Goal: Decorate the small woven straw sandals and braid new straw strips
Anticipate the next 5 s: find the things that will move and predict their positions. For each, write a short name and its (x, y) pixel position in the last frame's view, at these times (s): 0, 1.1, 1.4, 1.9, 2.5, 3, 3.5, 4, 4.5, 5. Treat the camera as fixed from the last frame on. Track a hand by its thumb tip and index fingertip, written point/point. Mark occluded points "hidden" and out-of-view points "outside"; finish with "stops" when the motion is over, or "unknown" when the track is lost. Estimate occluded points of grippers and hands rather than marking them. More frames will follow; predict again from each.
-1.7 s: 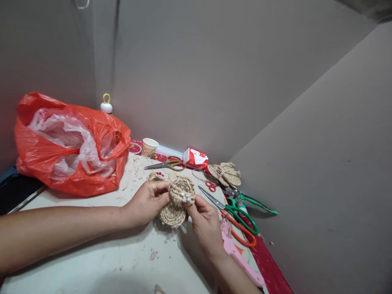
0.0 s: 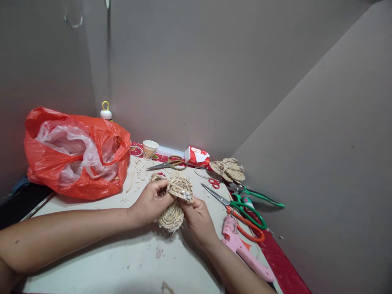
woven straw sandal with white pearls: (175, 203) (186, 182) (185, 174) (173, 182) (176, 184) (185, 188) (188, 199) (197, 217) (199, 212) (202, 214)
left hand: (183, 196)/(179, 197) (176, 188)/(169, 206) (177, 182)/(172, 202) (180, 187)/(168, 200) (184, 194)/(179, 204) (179, 184)/(176, 194) (181, 188)/(181, 199) (189, 202)/(189, 220) (194, 213)/(192, 227) (195, 220)/(184, 238)
right hand: (180, 198)/(170, 201) (182, 194)/(179, 209) (187, 192)/(182, 206) (175, 202)/(173, 216) (185, 199)/(176, 210) (193, 190)/(189, 203) (197, 209)/(180, 190) (206, 240)/(179, 195) (210, 229)/(180, 192) (195, 214)/(174, 197)

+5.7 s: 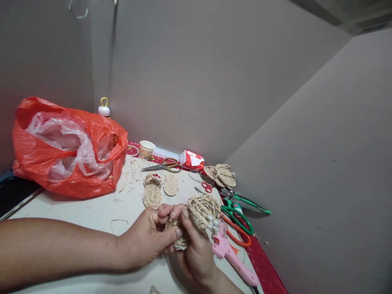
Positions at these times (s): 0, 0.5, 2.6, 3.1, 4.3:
woven straw sandal with white pearls: (194, 219) (192, 215) (159, 174) (161, 178) (163, 189)
left hand: (190, 232)/(177, 244) (187, 225)/(178, 242) (160, 176)/(160, 176) (162, 181)/(163, 180) (161, 190)/(166, 187)
right hand: (181, 211)/(173, 218) (182, 212)/(169, 212) (154, 277)/(151, 282) (142, 272)/(165, 270) (149, 258)/(142, 261)

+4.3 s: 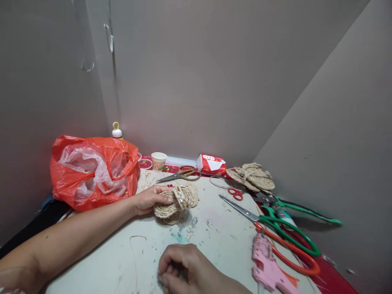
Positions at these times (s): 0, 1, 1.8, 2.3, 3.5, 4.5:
woven straw sandal with white pearls: (176, 200) (174, 193) (171, 189) (170, 189) (161, 191) (168, 190)
woven straw sandal with red beads: (171, 217) (171, 217) (171, 217) (171, 217) (171, 217) (188, 208)
left hand: (174, 202)/(180, 198) (175, 195)/(177, 190) (172, 191)/(176, 184) (171, 192)/(176, 185) (164, 189)/(166, 182) (169, 188)/(173, 180)
right hand: (167, 280)/(160, 283) (174, 288)/outside (181, 275)/(178, 293) (173, 234)/(188, 257) (183, 216)/(188, 205) (193, 208)/(203, 200)

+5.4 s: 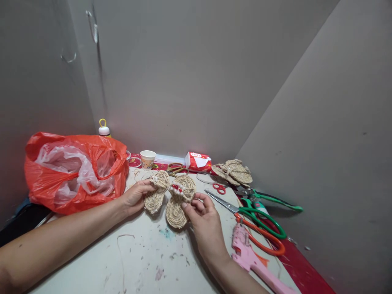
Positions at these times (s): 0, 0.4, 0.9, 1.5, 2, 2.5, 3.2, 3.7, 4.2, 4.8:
woven straw sandal with white pearls: (157, 192) (158, 190) (159, 192) (164, 203) (189, 194) (225, 160) hidden hidden hidden hidden
woven straw sandal with red beads: (179, 201) (177, 200) (184, 196) (171, 206) (195, 190) (227, 155) (234, 164) stops
flat woven straw sole: (172, 190) (172, 190) (172, 190) (172, 190) (172, 190) (172, 190) (168, 190) (197, 166) hidden hidden
left hand: (158, 191)/(163, 184) (159, 192)/(165, 181) (155, 185)/(161, 179) (165, 195)/(172, 190) (167, 199)/(170, 186) (170, 214)/(174, 198) (164, 204)/(165, 197) (162, 205)/(165, 201) (159, 206)/(166, 203) (148, 177)/(145, 181)
right hand: (183, 201)/(192, 198) (184, 201)/(189, 194) (188, 197)/(191, 189) (175, 204)/(182, 202) (194, 189)/(193, 186) (232, 149)/(236, 147) (179, 193)/(186, 182) (215, 169)/(218, 156) (195, 196)/(192, 196) (261, 274)/(253, 250)

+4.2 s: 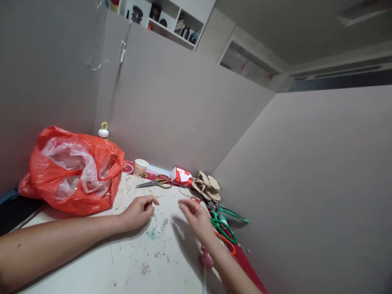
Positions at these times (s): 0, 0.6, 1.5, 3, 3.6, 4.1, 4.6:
pink hot glue gun: (207, 259) (215, 259) (252, 273) (253, 266) (262, 274) (275, 284) outside
left hand: (153, 210)/(158, 208) (148, 183)/(144, 186) (141, 190)/(143, 187) (150, 201)/(152, 200) (148, 201)/(152, 202) (150, 200)/(152, 200) (149, 198)/(152, 196)
right hand: (183, 204)/(180, 204) (222, 268)/(218, 251) outside/(257, 272) (250, 288)/(241, 269) outside/(253, 277) outside/(267, 289) outside

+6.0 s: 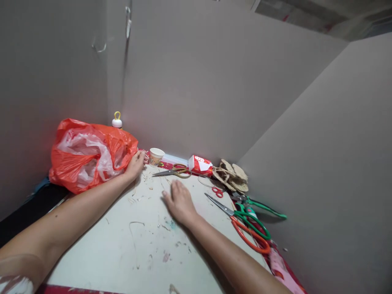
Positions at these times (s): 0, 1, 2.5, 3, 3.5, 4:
gold-handled scissors: (173, 171) (176, 183) (222, 180) (217, 182) (222, 189) (221, 192)
small paper cup: (156, 156) (156, 156) (156, 156) (162, 156) (150, 145) (150, 148)
loose straw scraps: hidden (140, 189) hidden (141, 218) stops
left hand: (144, 152)/(146, 159) (157, 176)/(158, 174) unknown
right hand: (163, 194)/(172, 183) (184, 186)/(183, 183) (225, 188)/(231, 191) (221, 190)/(226, 192) (226, 197)/(229, 197) (228, 200)/(228, 201)

